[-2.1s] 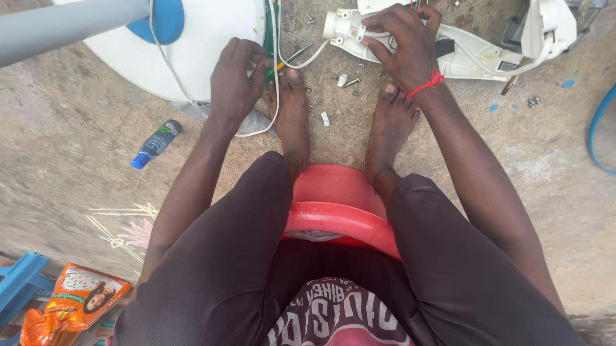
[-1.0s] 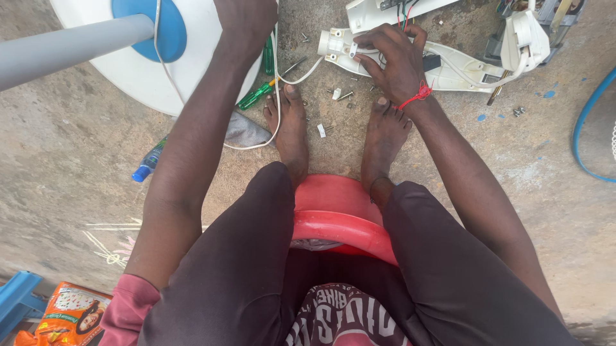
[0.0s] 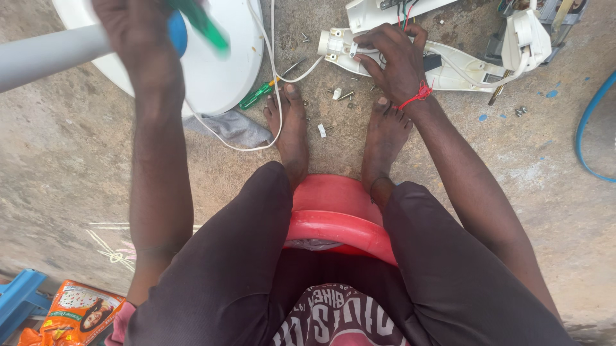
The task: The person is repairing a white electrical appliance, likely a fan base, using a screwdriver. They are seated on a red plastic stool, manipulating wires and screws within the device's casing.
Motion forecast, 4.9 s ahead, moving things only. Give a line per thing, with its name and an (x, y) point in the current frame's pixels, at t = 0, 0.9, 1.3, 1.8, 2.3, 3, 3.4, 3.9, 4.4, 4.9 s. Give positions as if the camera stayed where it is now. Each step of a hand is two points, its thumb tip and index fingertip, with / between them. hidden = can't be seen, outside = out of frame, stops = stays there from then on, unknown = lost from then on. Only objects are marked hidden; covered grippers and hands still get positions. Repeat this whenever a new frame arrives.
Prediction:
large green-handled screwdriver with yellow shaft: (191, 12) (294, 43) (349, 32) (345, 25) (348, 27) (343, 27) (345, 28) (360, 40) (357, 48) (374, 53)
left hand: outside (291, 57)/(265, 25) (351, 43)/(350, 15) (344, 37)/(347, 9) (347, 39)/(348, 11) (346, 40)/(345, 11) (342, 42)/(343, 11) (333, 53)/(375, 21) (362, 59)/(392, 32) (359, 79)/(389, 68)

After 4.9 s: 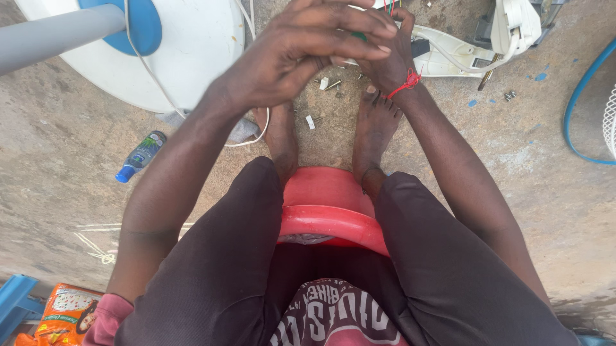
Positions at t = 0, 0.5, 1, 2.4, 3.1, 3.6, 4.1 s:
large green-handled screwdriver with yellow shaft: (357, 37) (355, 51) (353, 65) (353, 28) (347, 33) (344, 41) (341, 49)
left hand: (343, 66)/(374, 53) (357, 86)/(374, 54) (361, 93)/(378, 55) (357, 61)/(376, 44) (363, 78)/(377, 43) (351, 62)/(373, 48) (362, 73)/(363, 35)
right hand: (346, 46)/(349, 31) (345, 54)/(344, 34) (338, 53)/(339, 26) (343, 54)/(335, 30) (339, 46)/(343, 28) stops

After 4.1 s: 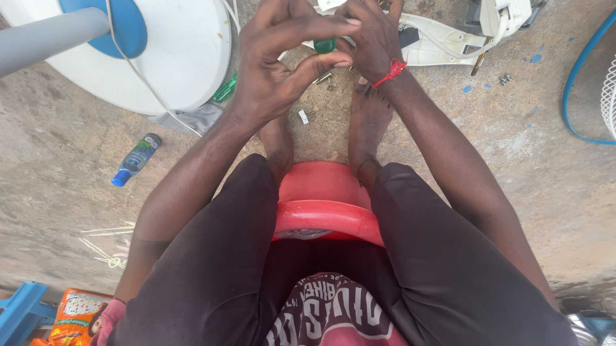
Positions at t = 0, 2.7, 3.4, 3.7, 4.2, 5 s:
large green-handled screwdriver with yellow shaft: (324, 44) (214, 9) (218, 33) outside stops
left hand: (347, 67)/(346, 29) outside (267, 23)/(273, 15) (262, 5)/outside outside outside

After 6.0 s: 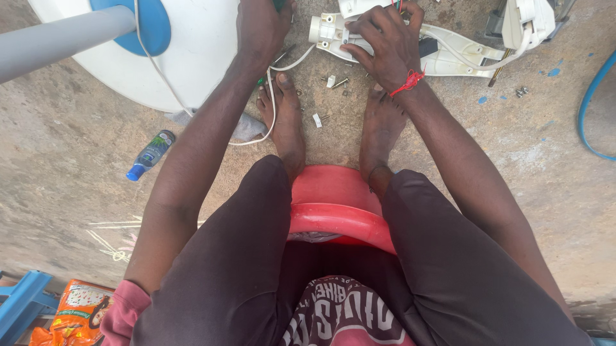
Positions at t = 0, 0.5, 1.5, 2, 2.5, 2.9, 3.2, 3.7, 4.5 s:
large green-handled screwdriver with yellow shaft: (279, 5) (286, 39) (287, 50) (286, 43) (284, 44) (283, 39) (282, 41) (282, 56) (282, 59)
left hand: (295, 5)/(282, 2) (333, 19)/(329, 12) (346, 28)/(343, 22) (342, 32)/(341, 28) (342, 35)/(338, 29) (339, 33)/(340, 31) (338, 35)/(337, 29) (338, 48)/(344, 29) (332, 56)/(345, 19)

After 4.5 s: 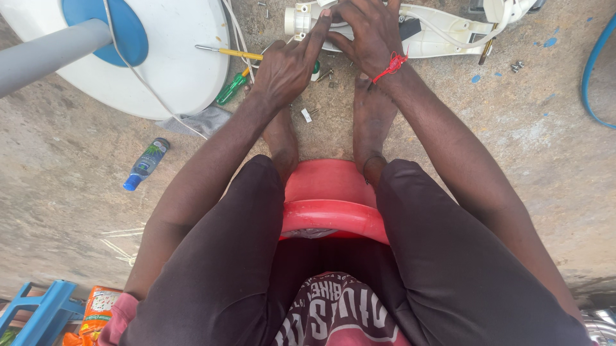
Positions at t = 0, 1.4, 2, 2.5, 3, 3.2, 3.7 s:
large green-handled screwdriver with yellow shaft: (260, 57) hidden (295, 2) (293, 2) (309, 3) (317, 5) hidden
left hand: (311, 49)/(319, 11) outside (299, 1)/outside (299, 3)/outside (313, 16)/outside (325, 16)/outside (356, 35)/(362, 8)

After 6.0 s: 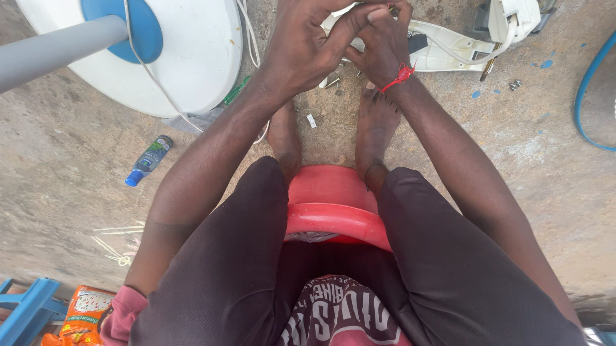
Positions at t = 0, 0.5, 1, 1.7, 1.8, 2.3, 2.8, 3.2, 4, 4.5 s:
large green-handled screwdriver with yellow shaft: hidden (356, 15) (354, 12) (350, 10) (351, 10) (351, 20) outside (357, 1) (366, 3) outside
left hand: (376, 15)/outside (386, 25)/(391, 6) (378, 43)/(376, 10) (377, 17)/outside (375, 19)/(384, 4) (384, 43)/(389, 23) (376, 14)/outside (359, 14)/outside (360, 13)/outside (377, 10)/outside
right hand: (342, 47)/(348, 33) (341, 43)/(349, 28) (340, 50)/(347, 32) (346, 45)/(347, 30) (345, 46)/(347, 30) (337, 48)/(347, 20) (340, 49)/(346, 33) (339, 47)/(352, 28) (338, 46)/(349, 26) (340, 43)/(346, 20)

